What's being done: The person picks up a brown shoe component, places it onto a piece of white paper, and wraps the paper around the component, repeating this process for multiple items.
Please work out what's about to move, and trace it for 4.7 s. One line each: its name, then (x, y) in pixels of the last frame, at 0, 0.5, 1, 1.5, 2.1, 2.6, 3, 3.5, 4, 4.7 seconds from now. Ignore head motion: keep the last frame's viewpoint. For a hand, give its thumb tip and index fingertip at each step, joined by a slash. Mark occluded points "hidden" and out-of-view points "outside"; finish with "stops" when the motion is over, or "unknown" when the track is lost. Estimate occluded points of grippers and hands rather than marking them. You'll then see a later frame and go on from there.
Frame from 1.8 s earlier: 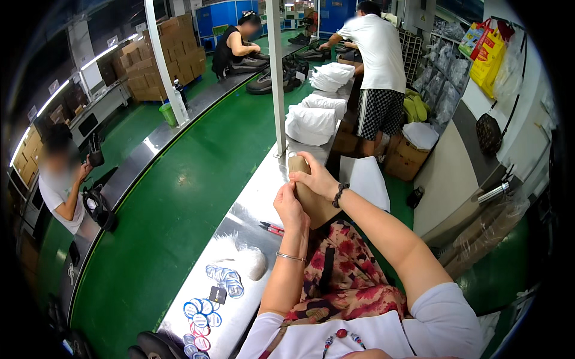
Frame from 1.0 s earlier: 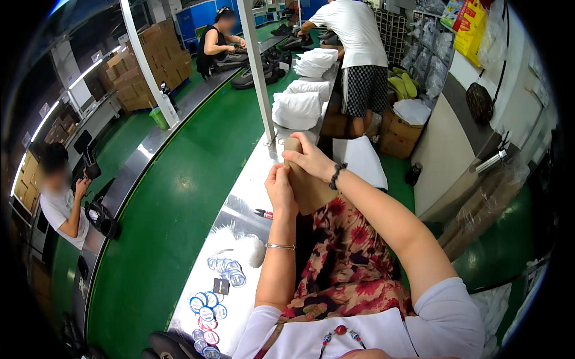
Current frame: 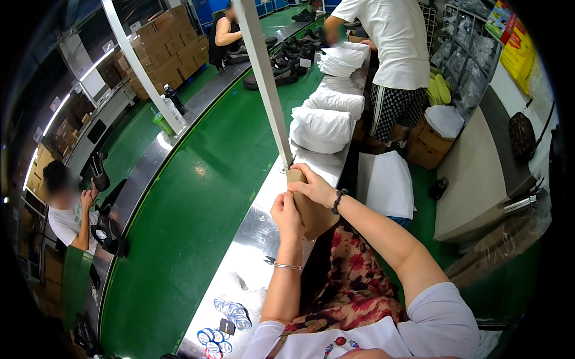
brown cardboard shoe insert: (311, 211) (305, 209) (284, 198) (246, 209) (323, 202) (266, 204) (249, 202) (257, 203) (270, 199) (314, 176)
brown cardboard shoe insert: hidden hidden (322, 202) (306, 188) (311, 175) stops
white wrapping paper sheet: (385, 185) (385, 185) (385, 185) (385, 185) (385, 185) (386, 184) (383, 187) (385, 187) (385, 187) (355, 198)
left hand: (288, 193)/(295, 193) (283, 188)/(291, 189) (265, 194)/(271, 193) (221, 214)/(226, 209) (291, 207)/(293, 198) (239, 207)/(233, 196) (230, 197)/(224, 193) (234, 202)/(230, 193) (248, 200)/(244, 191) (308, 190)/(302, 178)
right hand: (291, 185)/(291, 171) (283, 181)/(286, 168) (295, 170)/(295, 164) (269, 195)/(271, 173) (352, 220)/(339, 196) (368, 192)/(371, 179) (368, 193)/(369, 184) (377, 186)/(381, 182) (383, 189)/(383, 187) (365, 191)/(360, 186)

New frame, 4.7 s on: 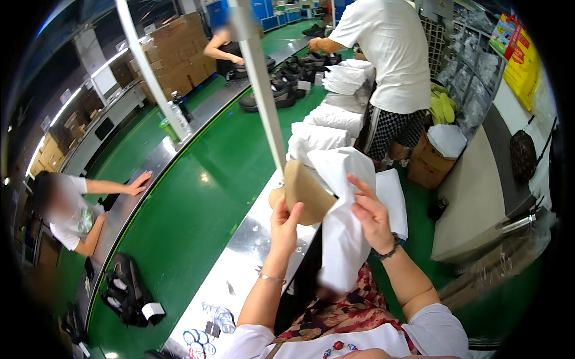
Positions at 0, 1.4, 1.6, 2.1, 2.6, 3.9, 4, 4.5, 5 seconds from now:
brown cardboard shoe insert: (306, 192) (267, 208) hidden hidden hidden hidden hidden hidden hidden
white wrapping paper sheet: (345, 215) (319, 256) (313, 251) (317, 243) (271, 204) (285, 226) (277, 214) (272, 207) (258, 207)
left hand: (300, 205)/(295, 193) (277, 225)/(284, 210) (269, 220)/(270, 200) (245, 187)/(244, 185) (257, 214)/(269, 197) (247, 210)/(259, 196) (249, 206)/(261, 194) (246, 209)/(268, 191) (244, 213)/(262, 194)
right hand: (355, 209)/(350, 204) (296, 239)/(291, 177) (297, 230)/(294, 173) (300, 220)/(287, 174) (277, 222)/(272, 185) (308, 239)/(305, 187) (309, 241)/(310, 187) (310, 215)/(309, 207) (298, 211)/(293, 210)

